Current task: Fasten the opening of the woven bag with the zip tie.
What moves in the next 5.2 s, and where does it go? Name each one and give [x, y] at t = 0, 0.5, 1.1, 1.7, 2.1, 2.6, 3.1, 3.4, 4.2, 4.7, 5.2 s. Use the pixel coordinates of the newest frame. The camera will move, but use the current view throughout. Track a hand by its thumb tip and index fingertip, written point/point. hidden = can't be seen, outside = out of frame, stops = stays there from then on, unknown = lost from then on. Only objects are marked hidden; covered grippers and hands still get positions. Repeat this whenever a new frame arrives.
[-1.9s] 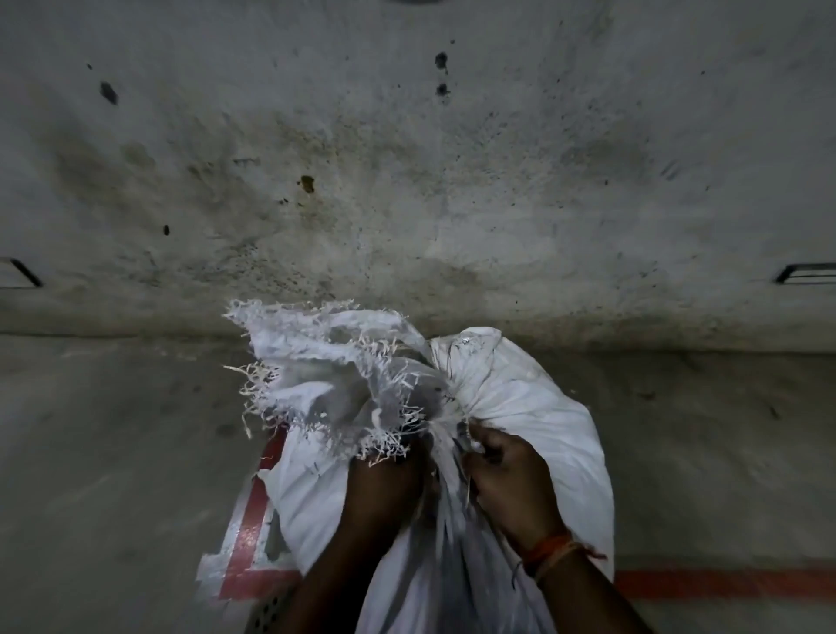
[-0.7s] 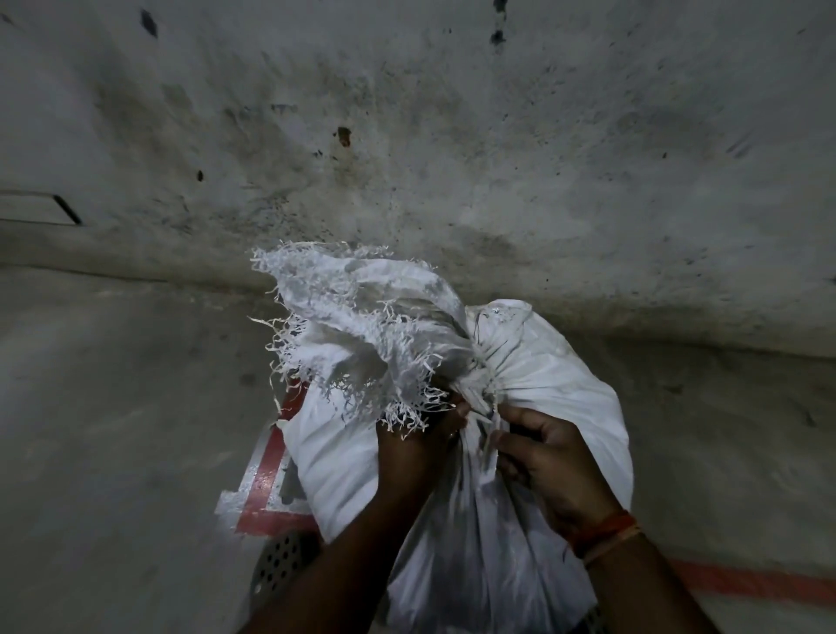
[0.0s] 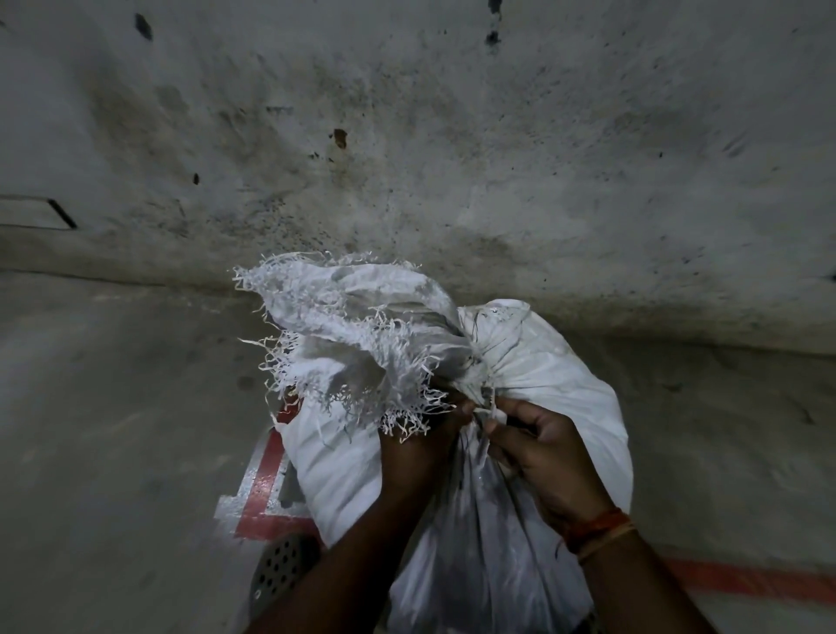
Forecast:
white woven bag: [457, 451] [455, 447] [456, 447] [452, 448] [451, 448] [451, 446] [456, 430] stops
white zip tie: [492, 414] [487, 410] [486, 408] [476, 407] [476, 408] [478, 406] [477, 407] [474, 410] [477, 409] [478, 406] [479, 400]
left hand: [464, 409]/[454, 404] [455, 408]/[449, 402] [468, 400]/[461, 425] [457, 384]/[455, 381] [429, 368]/[446, 376] [446, 369]/[447, 377] [460, 303]/[424, 299] [476, 313]/[460, 329] [481, 426]/[465, 415] [472, 414]/[468, 414] [465, 402]/[470, 403]
right hand: [487, 422]/[477, 402] [476, 421]/[473, 394] [479, 414]/[491, 387] [480, 416]/[475, 392] [478, 412]/[478, 405] [479, 412]/[481, 404] [474, 415]/[476, 402] [477, 418]/[474, 412] [480, 419]/[481, 405] [487, 420]/[489, 410] [485, 408]/[496, 420]

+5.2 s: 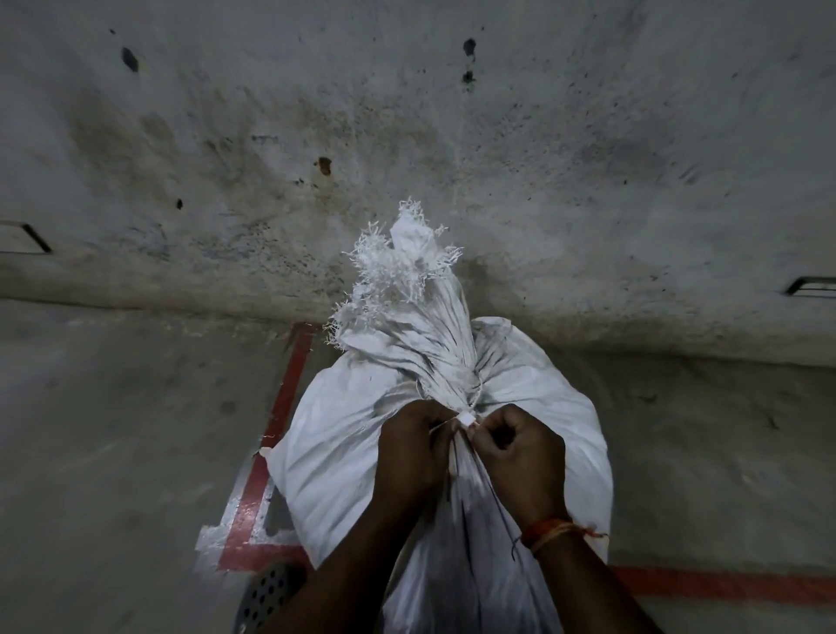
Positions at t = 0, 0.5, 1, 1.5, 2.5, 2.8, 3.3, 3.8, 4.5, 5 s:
white zip tie: [465, 418] [448, 408] [449, 410] [453, 404] [462, 399] [461, 400] [464, 400] [472, 399] [481, 400] [480, 396]
left hand: [452, 421]/[456, 421] [435, 411]/[439, 411] [437, 413]/[442, 412] [440, 405]/[441, 402] [450, 400]/[453, 399] [449, 400]/[453, 400] [450, 402]/[454, 402] [459, 394]/[458, 417] [466, 411]/[473, 398] [467, 403]/[474, 394]
right hand: [471, 426]/[482, 437] [484, 450]/[492, 450] [463, 439]/[450, 427] [472, 451]/[468, 450] [487, 421]/[485, 414] [485, 423]/[485, 417] [486, 422]/[485, 415] [487, 417]/[483, 407] [498, 413]/[494, 407] [495, 408]/[492, 402]

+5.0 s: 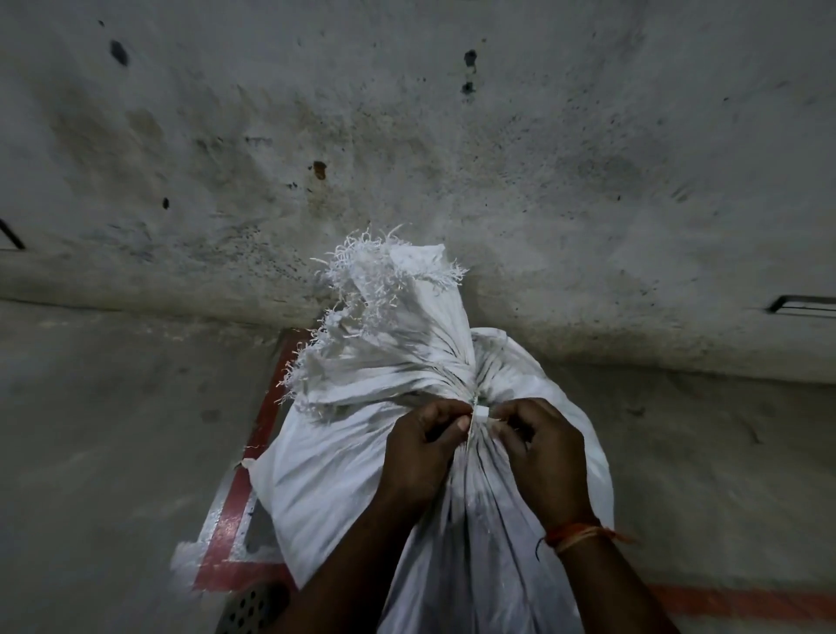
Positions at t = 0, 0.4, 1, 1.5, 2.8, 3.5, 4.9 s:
white woven bag: [447, 461] [447, 464] [444, 465] [442, 465] [441, 454] [441, 441] [443, 459]
white zip tie: [479, 412] [472, 422] [466, 425] [466, 424] [469, 424] [470, 420] [478, 426]
left hand: [466, 418]/[473, 409] [458, 424]/[467, 429] [455, 425]/[464, 431] [449, 422]/[456, 426] [476, 429]/[467, 426] [467, 426]/[463, 426] [469, 415]/[471, 404]
right hand: [494, 424]/[492, 418] [483, 435]/[483, 430] [468, 430]/[466, 425] [471, 429]/[467, 420] [472, 428]/[475, 432] [480, 430]/[473, 428] [490, 448]/[493, 458]

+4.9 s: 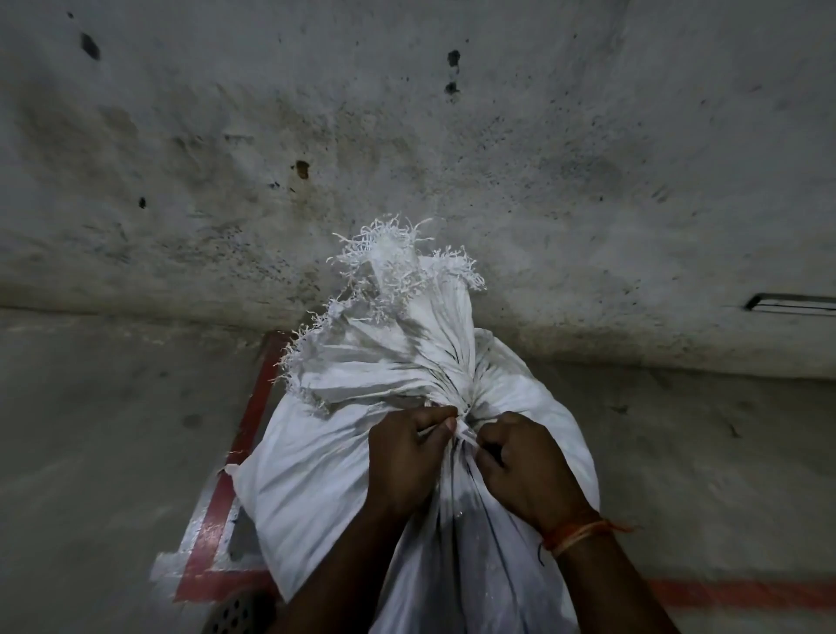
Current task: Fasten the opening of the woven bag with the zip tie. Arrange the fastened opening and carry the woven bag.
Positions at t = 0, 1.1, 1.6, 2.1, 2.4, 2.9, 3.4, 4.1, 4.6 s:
white woven bag: [428, 461] [428, 461] [426, 460] [425, 461] [426, 462] [425, 470] [419, 446] [464, 378] [468, 393]
white zip tie: [464, 427] [458, 424] [457, 428] [454, 427] [460, 434] [462, 435] [530, 449] stops
left hand: [454, 417]/[456, 406] [449, 417]/[457, 407] [451, 412]/[460, 416] [449, 431]/[440, 424] [434, 425]/[426, 417] [405, 413]/[405, 403] [390, 337]/[330, 352] [502, 244]/[503, 195] [476, 223]/[461, 305]
right hand: [476, 450]/[478, 460] [452, 441]/[475, 442] [469, 425]/[465, 424] [459, 432]/[456, 425] [461, 433]/[460, 427] [479, 431]/[473, 435] [499, 366]/[504, 353] [486, 215]/[452, 233] [452, 331]/[474, 251]

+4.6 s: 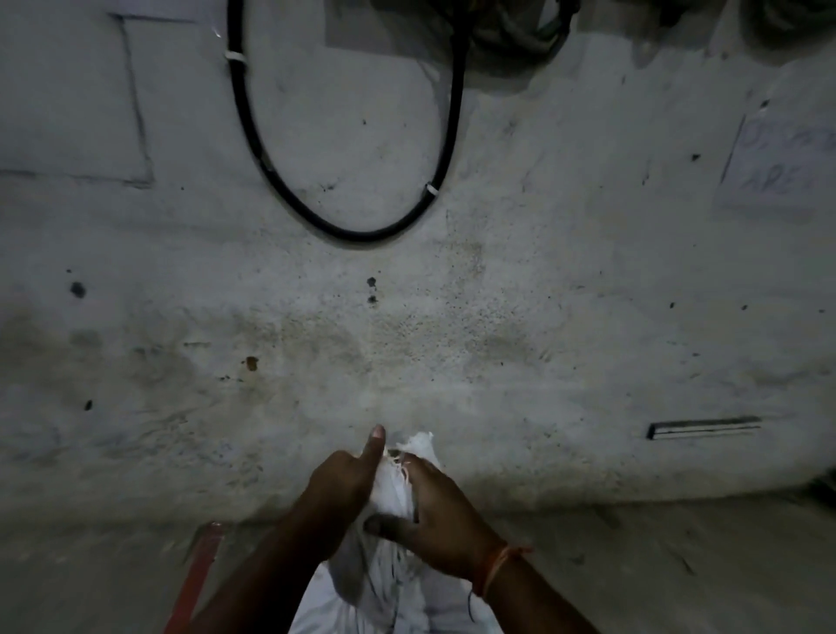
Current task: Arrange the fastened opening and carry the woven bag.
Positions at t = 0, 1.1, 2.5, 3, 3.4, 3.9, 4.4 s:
white woven bag: [381, 575] outside outside outside outside [392, 434] [675, 62]
white zip tie: [395, 620] [395, 620] [395, 620] outside [402, 569] [482, 131] outside
left hand: [378, 425]/[376, 489] [367, 521]/[371, 526] outside/[349, 576] outside/[353, 600] [336, 618]/[355, 557] [369, 380]/[384, 348] outside
right hand: [361, 519]/[380, 445] [369, 560]/[373, 512] outside/[398, 568] outside/[395, 570] [400, 582]/[388, 539] [451, 368]/[430, 331] [704, 5]/outside

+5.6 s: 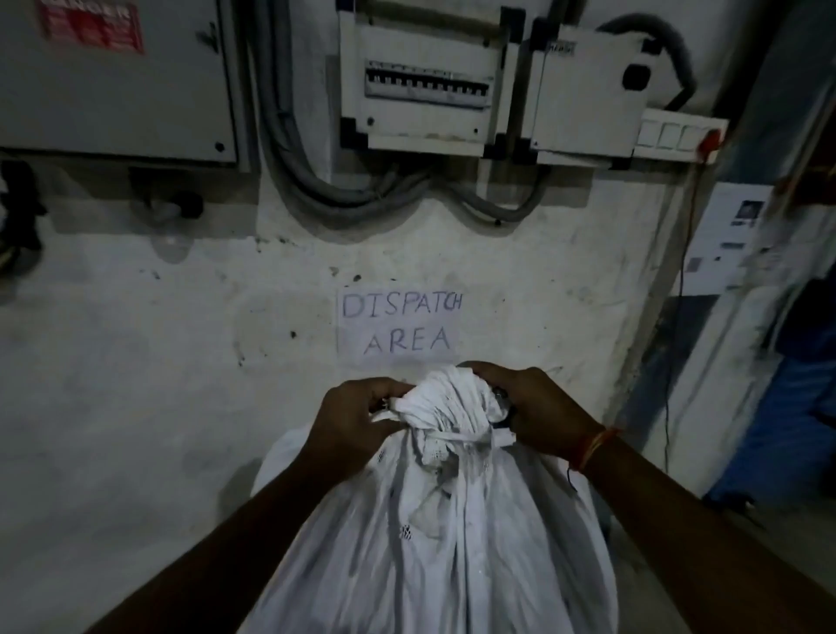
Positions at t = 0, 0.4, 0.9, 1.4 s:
white woven bag: [438, 516] [481, 545] outside outside
white zip tie: [500, 437] [512, 502] outside outside
left hand: [410, 422]/[418, 398] [453, 486]/[464, 465] [422, 619]/[432, 602] outside
right hand: [478, 420]/[456, 370] [496, 484]/[477, 438] [481, 601]/[459, 567] outside/[438, 607]

